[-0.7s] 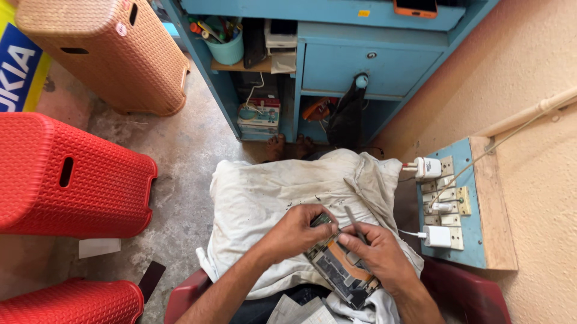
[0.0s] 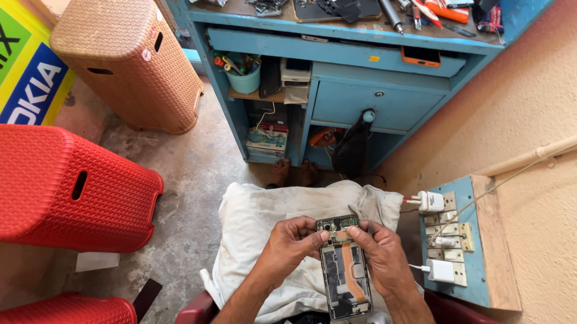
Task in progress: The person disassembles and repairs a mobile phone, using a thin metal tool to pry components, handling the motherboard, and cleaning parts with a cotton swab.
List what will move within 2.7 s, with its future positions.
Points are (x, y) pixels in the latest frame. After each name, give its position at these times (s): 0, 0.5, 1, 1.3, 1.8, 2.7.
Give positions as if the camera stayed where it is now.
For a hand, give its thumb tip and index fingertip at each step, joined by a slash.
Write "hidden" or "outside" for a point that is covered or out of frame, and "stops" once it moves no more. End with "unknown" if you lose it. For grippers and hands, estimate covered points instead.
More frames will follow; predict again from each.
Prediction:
opened smartphone with orange flex cable: (344, 267) (331, 255) (326, 235) (324, 228) (326, 216) (286, 197)
thin flat metal pry tool: (358, 221) (355, 203) (357, 180) (356, 171) (364, 164) (394, 61)
left hand: (326, 234)/(327, 233) (329, 232)/(327, 236) (315, 238)/(319, 232) (308, 247)/(314, 230) (315, 249)/(306, 216) (287, 228)/(287, 207)
right hand: (354, 229)/(351, 227) (339, 218)/(337, 216) (339, 192)/(334, 193) (339, 183)/(334, 184) (344, 174)/(339, 173) (395, 90)/(387, 95)

